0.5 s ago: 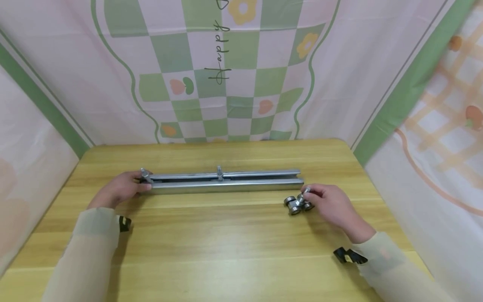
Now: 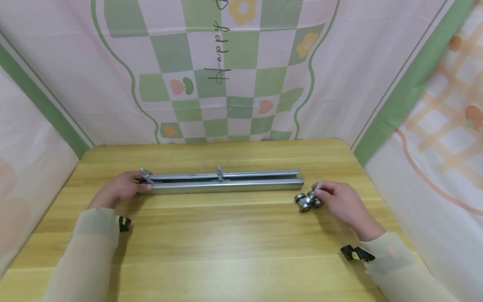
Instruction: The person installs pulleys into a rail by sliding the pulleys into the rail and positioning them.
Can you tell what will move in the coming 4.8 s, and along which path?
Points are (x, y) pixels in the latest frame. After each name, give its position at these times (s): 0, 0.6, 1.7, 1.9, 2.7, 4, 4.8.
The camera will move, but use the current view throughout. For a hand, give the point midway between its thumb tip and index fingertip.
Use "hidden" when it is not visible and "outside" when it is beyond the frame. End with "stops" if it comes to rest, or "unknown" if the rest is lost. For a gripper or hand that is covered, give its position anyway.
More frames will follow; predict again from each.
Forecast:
metal four-wheel pulley with bolt: (308, 200) (324, 194) (325, 185) (324, 182) (316, 179) (300, 176) (291, 175)
right hand: (324, 188) (340, 182) (343, 173) (342, 170) (331, 167) (314, 166) (305, 166)

